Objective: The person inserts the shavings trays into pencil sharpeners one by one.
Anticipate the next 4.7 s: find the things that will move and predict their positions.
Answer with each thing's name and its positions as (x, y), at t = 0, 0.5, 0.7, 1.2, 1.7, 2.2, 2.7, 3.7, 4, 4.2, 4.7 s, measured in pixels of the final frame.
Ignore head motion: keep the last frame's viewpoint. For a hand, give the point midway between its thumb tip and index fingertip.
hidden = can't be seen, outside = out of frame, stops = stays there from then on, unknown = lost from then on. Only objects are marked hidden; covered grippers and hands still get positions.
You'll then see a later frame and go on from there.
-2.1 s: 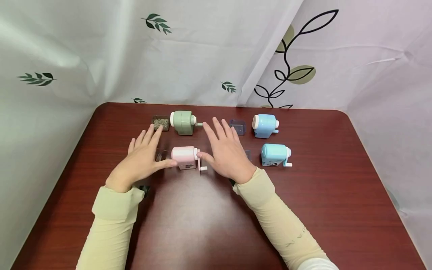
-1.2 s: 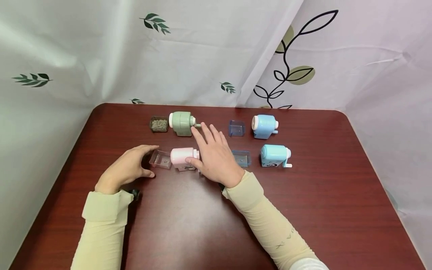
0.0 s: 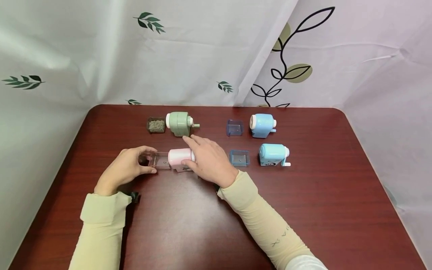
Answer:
clear pinkish shavings tray: (159, 160) (161, 162) (161, 162) (164, 162) (166, 162) (169, 163) (170, 163) (172, 164) stops
left hand: (152, 163) (153, 164) (153, 164) (156, 165) (158, 165) (161, 165) (163, 165) (167, 165) unknown

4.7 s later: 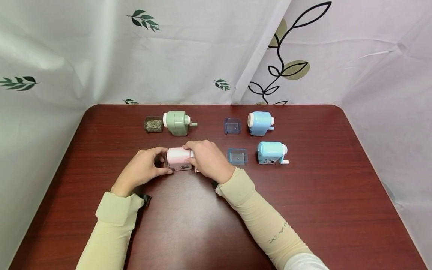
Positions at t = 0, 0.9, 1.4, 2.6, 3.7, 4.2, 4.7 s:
left hand: (166, 164) (169, 164) (170, 164) (172, 164) (173, 164) (171, 153) (192, 141)
right hand: (179, 154) (180, 155) (179, 154) (179, 154) (181, 148) (208, 137) (232, 134)

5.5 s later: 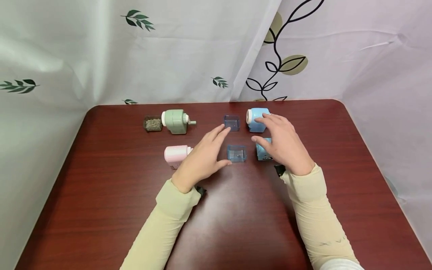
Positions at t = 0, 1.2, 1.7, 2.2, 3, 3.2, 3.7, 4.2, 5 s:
clear blue shavings tray: (236, 154) (236, 154) (236, 154) (236, 154) (239, 153) (240, 153) (243, 151) (248, 151) (251, 151)
left hand: (228, 146) (230, 152) (231, 153) (232, 154) (233, 154) (235, 153) (237, 151) (242, 152) (246, 152)
right hand: (252, 130) (261, 136) (261, 140) (262, 142) (262, 146) stops

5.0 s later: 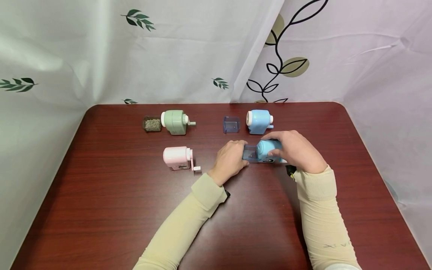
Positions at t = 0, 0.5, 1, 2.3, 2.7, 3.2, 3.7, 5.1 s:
left hand: (246, 154) (246, 153) (247, 153) (252, 153) (253, 153) (254, 152) (254, 154) (257, 156)

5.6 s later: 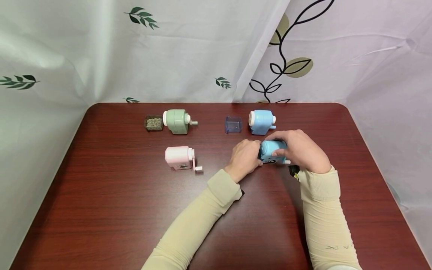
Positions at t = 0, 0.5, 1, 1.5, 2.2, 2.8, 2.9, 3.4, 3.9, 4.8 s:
left hand: (259, 158) (259, 158) (261, 158) (262, 157) (261, 157) (262, 152) (262, 150) (244, 135) (182, 104) (141, 118)
right hand: (268, 150) (268, 150) (268, 150) (268, 150) (266, 150) (265, 149) (266, 149) (260, 139) (221, 127) (178, 112)

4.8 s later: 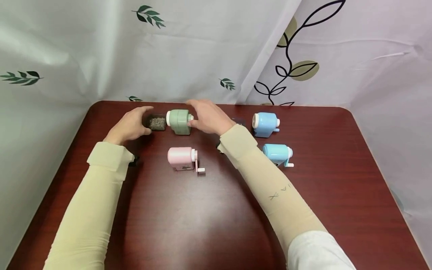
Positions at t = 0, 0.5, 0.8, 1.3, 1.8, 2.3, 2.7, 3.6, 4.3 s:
smoky tray filled with pencil shavings: (157, 122) (156, 122) (157, 122) (155, 122) (158, 123) (162, 123) (164, 123) (168, 124) (169, 124)
left hand: (145, 117) (147, 122) (149, 122) (147, 122) (151, 122) (155, 122) (157, 123) (161, 124) (162, 123)
right hand: (182, 112) (174, 114) (173, 114) (168, 116) (171, 116) (174, 117) stops

